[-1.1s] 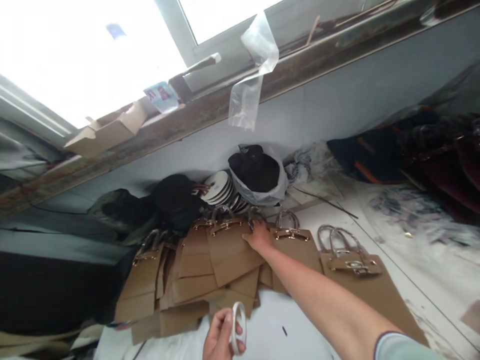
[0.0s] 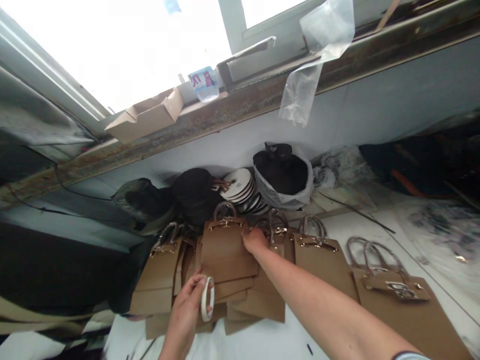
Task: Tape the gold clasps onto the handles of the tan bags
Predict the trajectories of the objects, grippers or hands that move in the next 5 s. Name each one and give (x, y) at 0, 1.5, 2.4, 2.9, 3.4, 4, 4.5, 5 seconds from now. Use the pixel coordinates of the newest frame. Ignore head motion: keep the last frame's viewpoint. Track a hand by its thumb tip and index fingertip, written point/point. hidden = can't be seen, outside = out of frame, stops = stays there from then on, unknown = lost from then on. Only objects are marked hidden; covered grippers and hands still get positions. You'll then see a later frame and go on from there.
white tape roll: (208, 298) outside (315, 282) (355, 288) (384, 322) (384, 328) (345, 323) (307, 315)
tan bag with gold clasp: (403, 315) (406, 320) (323, 249) (374, 226) (394, 227) (416, 227) stops
left hand: (208, 277)/(208, 283) (396, 340)/(390, 351) (315, 264)/(309, 269) (349, 268)/(345, 276) (382, 302)/(372, 306) (402, 338)/(372, 300) (346, 315)/(351, 315) (296, 294)/(299, 301)
right hand: (243, 232)/(244, 234) (456, 314)/(433, 309) (355, 246)/(348, 246) (418, 215)/(395, 213) unknown

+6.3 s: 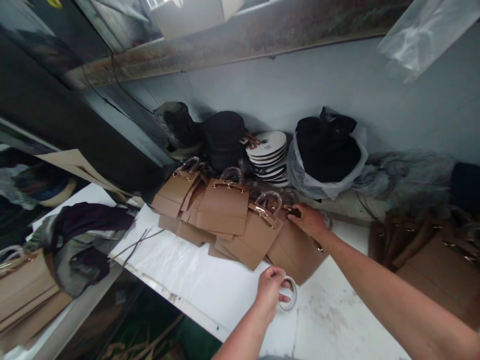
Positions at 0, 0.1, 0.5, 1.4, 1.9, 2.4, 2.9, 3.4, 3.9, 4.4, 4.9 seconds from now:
white tape roll: (286, 293) (291, 299) (287, 329) (260, 335) outside outside outside outside (249, 358) (244, 354) (246, 346)
tan bag with gold clasp: (298, 250) (300, 254) (333, 306) outside stops
tan bag with gold clasp: (255, 237) (255, 237) (255, 237) (276, 291) (244, 337) stops
tan bag with gold clasp: hidden hidden (286, 249) (328, 302) (322, 309) stops
left hand: (284, 274)/(284, 275) (290, 279)/(289, 279) (292, 300)/(288, 304) (258, 307)/(257, 313) (267, 344)/(265, 350) outside/(280, 331) outside (251, 337)/(249, 342) (260, 340)/(258, 343) (258, 337)/(256, 337) (246, 343)/(255, 321)
right hand: (291, 214)/(293, 210) (294, 219)/(297, 212) (315, 237)/(313, 226) (304, 250)/(302, 232) (317, 319)/(317, 317) outside outside (271, 350)/outside (270, 335)/(269, 338) (265, 336)/(267, 337) (261, 353)/(260, 351)

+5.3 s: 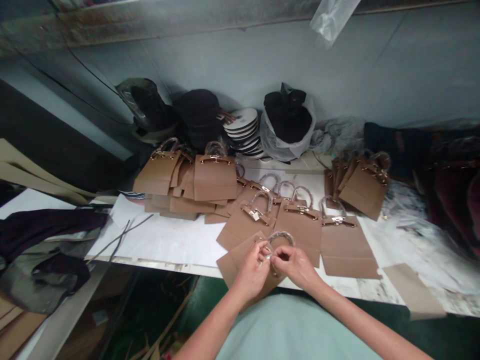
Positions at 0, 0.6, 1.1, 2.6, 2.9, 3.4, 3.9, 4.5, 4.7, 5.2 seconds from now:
white tape roll: (268, 256) (311, 243) (313, 222) (243, 221) (239, 226) (237, 226) (238, 233) (266, 231) (282, 227) (295, 229)
left hand: (269, 260)/(270, 244) (310, 223)/(305, 229) (313, 210)/(311, 218) (235, 214)/(236, 215) (232, 215)/(233, 216) (231, 216)/(233, 218) (234, 220)/(235, 223) (272, 230)/(259, 217) (288, 226)/(270, 205) (295, 207)/(291, 210)
right hand: (274, 259)/(274, 266) (311, 224)/(314, 231) (312, 209)/(316, 215) (253, 215)/(257, 220) (251, 217)/(255, 222) (252, 219)/(254, 218) (254, 223)/(255, 225) (278, 221)/(271, 222) (287, 221)/(283, 225) (293, 204)/(294, 210)

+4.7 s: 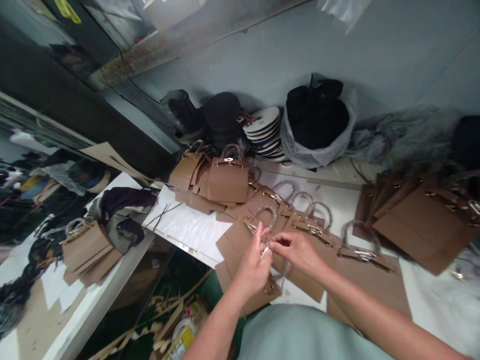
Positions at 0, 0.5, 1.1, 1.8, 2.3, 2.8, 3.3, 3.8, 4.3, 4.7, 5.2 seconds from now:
white tape roll: (265, 250) (281, 256) (278, 223) (279, 231) (279, 231) (283, 239) (290, 238) (293, 238) (292, 244) (286, 243) (289, 248)
left hand: (271, 251)/(261, 222) (290, 231)/(287, 231) (274, 210)/(273, 214) (274, 219)/(276, 222) (275, 220)/(276, 223) (280, 226)/(281, 230) (295, 242)/(290, 222) (297, 243)/(294, 223) (295, 236)/(301, 240) (287, 229)/(286, 233) (285, 232)/(285, 235)
right hand: (271, 245)/(268, 248) (289, 227)/(289, 234) (274, 198)/(276, 203) (272, 195)/(273, 198) (272, 198)/(272, 199) (310, 218)/(312, 221) (298, 236)/(296, 237) (301, 235)/(301, 240) (301, 235)/(304, 241) (304, 222)/(308, 228) (300, 213)/(302, 219)

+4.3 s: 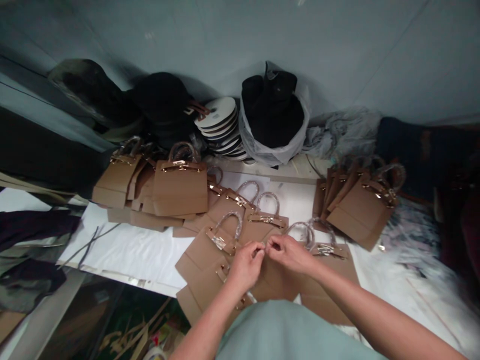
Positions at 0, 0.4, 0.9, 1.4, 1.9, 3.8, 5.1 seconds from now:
white tape roll: (260, 262) (254, 260) (258, 261) (257, 261) (225, 297) (232, 285) (302, 281)
tan bag with gold clasp: (206, 295) (206, 295) (206, 295) (206, 295) (206, 295) (272, 286) (371, 273)
left hand: (263, 252)/(268, 255) (254, 243)/(254, 247) (252, 244)/(253, 247) (252, 244)/(253, 247) (220, 276)/(220, 265) (251, 272)/(248, 251) (321, 288)/(305, 262)
right hand: (268, 250)/(271, 255) (271, 236)/(274, 241) (266, 220)/(269, 225) (267, 226)/(265, 225) (268, 225)/(264, 222) (293, 298)/(290, 289) (451, 291)/(429, 271)

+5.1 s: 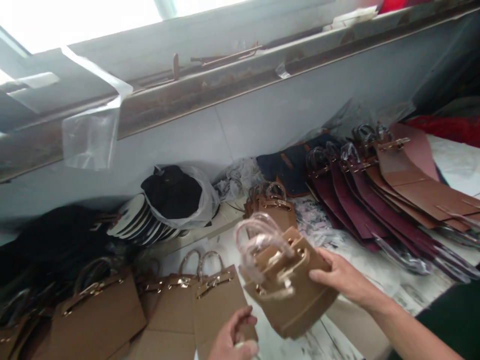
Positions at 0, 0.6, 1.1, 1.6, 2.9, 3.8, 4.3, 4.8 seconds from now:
white tape roll: (246, 350) (246, 250) (242, 250) (238, 312) outside outside outside outside
tan bag with gold clasp: (294, 288) (275, 223) (263, 217) (278, 229) (278, 226) (278, 226) (278, 226) hidden
tan bag with gold clasp: (220, 310) (220, 310) (220, 310) (220, 310) (192, 337) (196, 331) (252, 275) (285, 254)
left hand: (252, 347)/(253, 318) (260, 228)/(255, 226) (255, 226)/(248, 225) (242, 278)/(238, 272) outside/(153, 340) (172, 348)/(174, 331) unknown
right hand: (310, 275)/(304, 263) (282, 210)/(280, 205) (267, 200)/(265, 195) (279, 215)/(288, 202) (196, 318)/(206, 306) (199, 300)/(202, 299) (270, 252)/(266, 243) (302, 239)/(305, 233)

